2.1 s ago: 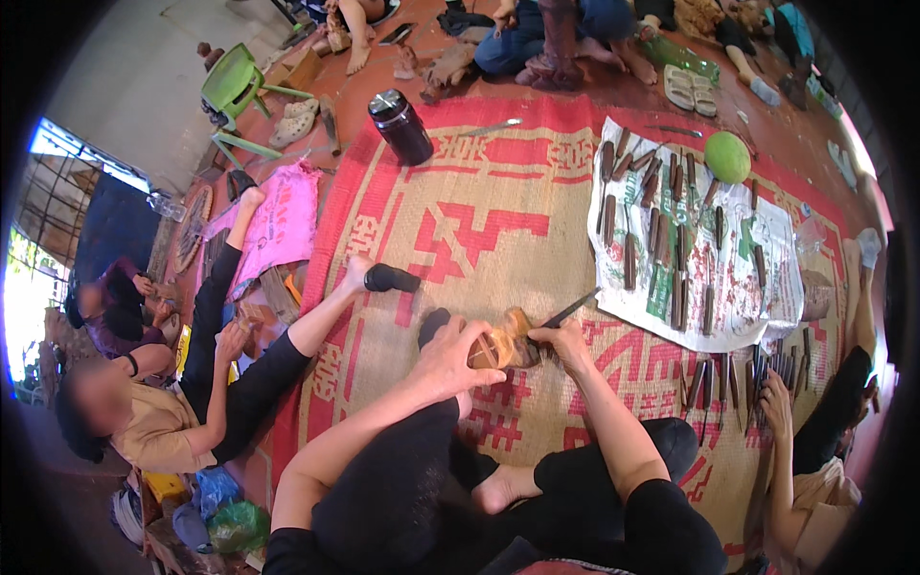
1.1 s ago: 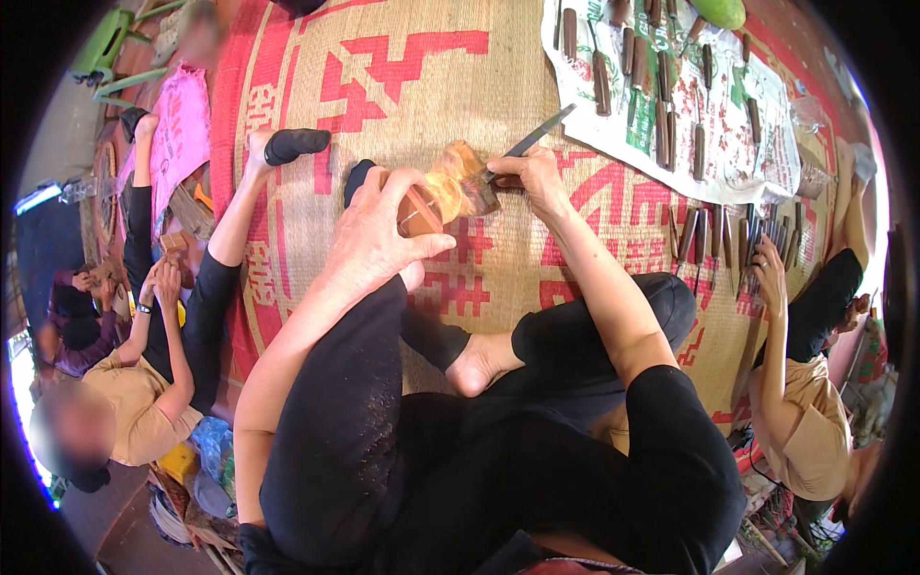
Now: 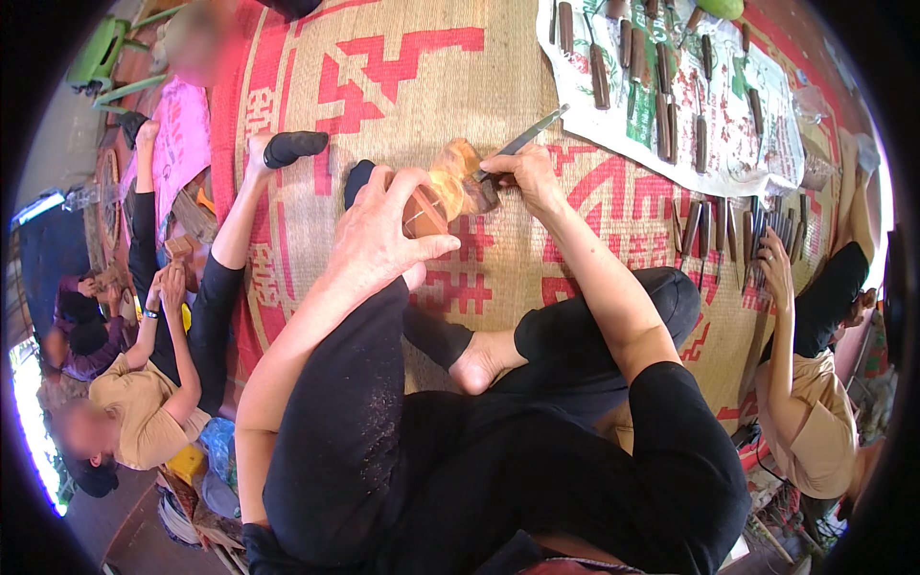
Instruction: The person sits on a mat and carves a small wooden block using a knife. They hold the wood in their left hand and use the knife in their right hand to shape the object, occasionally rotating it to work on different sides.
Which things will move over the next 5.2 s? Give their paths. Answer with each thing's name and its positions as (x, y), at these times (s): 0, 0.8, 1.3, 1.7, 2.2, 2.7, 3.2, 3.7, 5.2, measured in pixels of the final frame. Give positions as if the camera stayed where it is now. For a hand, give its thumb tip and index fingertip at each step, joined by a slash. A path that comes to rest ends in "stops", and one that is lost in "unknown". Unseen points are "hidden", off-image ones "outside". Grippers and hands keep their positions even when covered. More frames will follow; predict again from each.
carved wooden figurine with square block end: (448, 188) (449, 188) (445, 187) (443, 186) (438, 183) (439, 184) (439, 184) (435, 181) (433, 178)
left hand: (451, 247)/(424, 182) (450, 244)/(425, 181) (445, 239)/(415, 181) (444, 238)/(415, 180) (436, 228)/(404, 176) (442, 227)/(406, 174) (443, 226)/(407, 173) (434, 220)/(399, 173) (433, 210)/(398, 170)

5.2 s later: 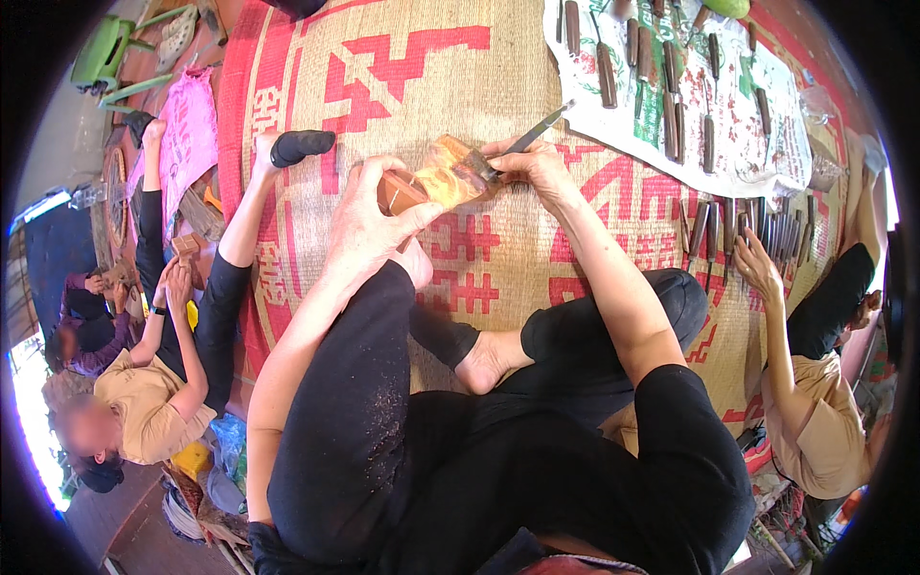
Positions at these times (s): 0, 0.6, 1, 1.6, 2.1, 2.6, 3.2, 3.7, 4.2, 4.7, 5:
carved wooden figurine with square block end: (438, 180) (447, 182) (447, 182) (447, 182) (447, 182) (447, 182) (447, 182) (465, 161) (465, 174) (474, 181) (479, 175)
flat steel carving knife: (529, 138) (608, 157) (738, 246) (869, 311) (714, 366) (669, 428) (594, 465) (797, 285) (759, 210) (573, 236) (589, 185)
left hand: (439, 211)/(404, 172) (418, 182)/(403, 104) outside outside (179, 478)/(147, 481) (128, 339)/(102, 285) (367, 133)/(371, 51) (452, 145)/(446, 112) (447, 156)/(479, 146) (442, 166)/(495, 148) (454, 164)/(494, 144)
right hand: (494, 166)/(489, 154) (575, 162)/(571, 157) (697, 236)/(696, 223) (755, 317)/(768, 295) (648, 395)/(673, 376) (598, 427)/(614, 423) (516, 461)/(538, 459) (716, 306)/(717, 304) (696, 234)/(699, 237) (541, 231)/(542, 236) (552, 172)/(555, 178)

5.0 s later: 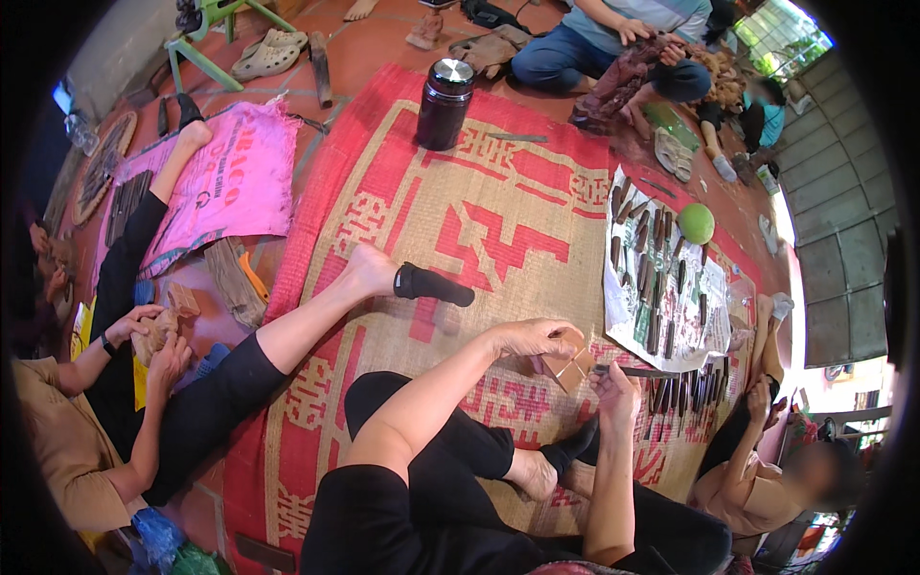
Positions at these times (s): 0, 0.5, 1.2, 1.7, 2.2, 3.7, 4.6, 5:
carved wooden figurine with square block end: (565, 359) (553, 346) (548, 334) (547, 336) (546, 332) (545, 333) (543, 345) (542, 327)
flat steel carving knife: (637, 372) (614, 370) (615, 378) (614, 308) (603, 300) (619, 332) (617, 363) (598, 366)
left hand: (576, 353)/(582, 340) (565, 325)/(572, 307) (561, 311)/(565, 311) (557, 307)/(559, 311) (555, 312)/(558, 305) (565, 315)/(556, 306) (559, 314)/(562, 315) (543, 302)/(548, 287)
right hand: (615, 364)/(614, 367) (596, 364)/(588, 357) (595, 371)/(590, 368) (585, 304)/(581, 299) (574, 294)/(573, 298) (598, 323)/(598, 322) (595, 356)/(596, 351) (562, 359)/(562, 351)

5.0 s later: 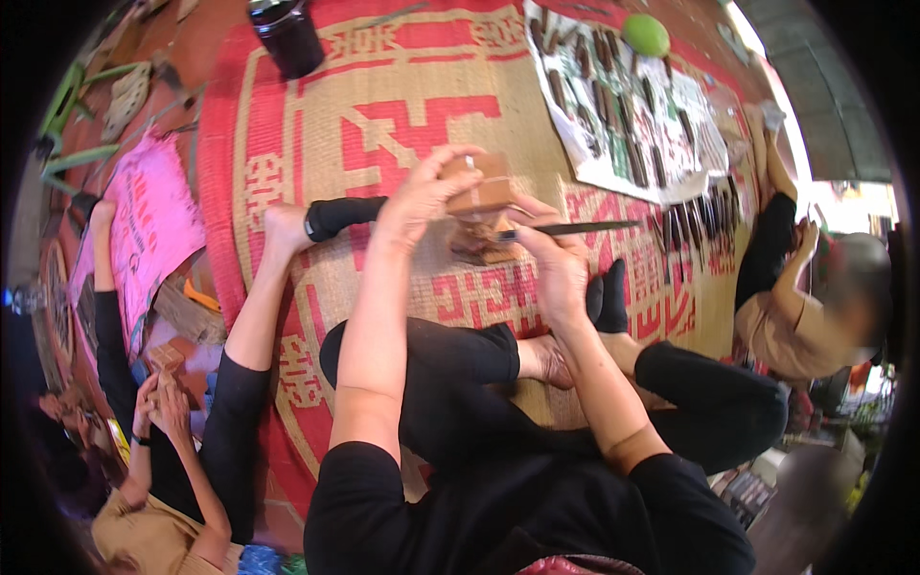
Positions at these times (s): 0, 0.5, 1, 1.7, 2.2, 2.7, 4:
carved wooden figurine with square block end: (480, 206) (460, 215) (489, 216) (470, 228) (469, 235) stops
flat steel carving knife: (571, 229) (585, 243) (601, 240) (583, 242) (574, 221) (601, 227) (567, 230)
left hand: (477, 174)/(480, 154) (438, 146)/(443, 161) (457, 159)/(466, 184) (439, 152)/(436, 183) (465, 167)/(458, 193) (480, 163)/(466, 196) (479, 170)/(467, 196)
right hand: (523, 233)/(519, 224) (547, 247)/(541, 247) (567, 239)/(567, 238) (549, 246)/(552, 245) (544, 233)/(549, 231) (569, 226)/(577, 225) (541, 233)/(548, 232)

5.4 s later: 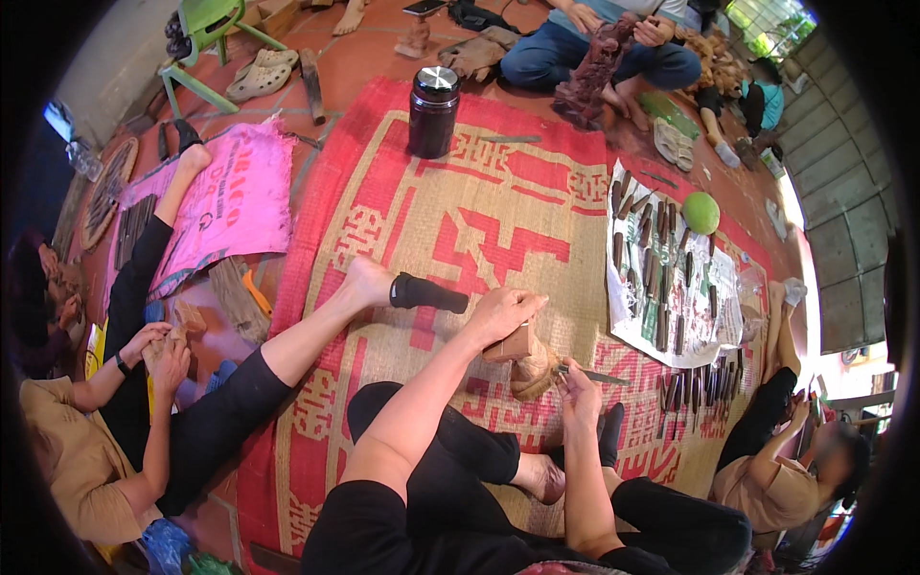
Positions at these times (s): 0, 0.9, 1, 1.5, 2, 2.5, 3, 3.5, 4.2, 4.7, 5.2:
left hand: (545, 298)/(526, 317) (550, 305)/(533, 321) (551, 306)/(535, 321) (552, 308)/(534, 323) (554, 313)/(540, 320) stops

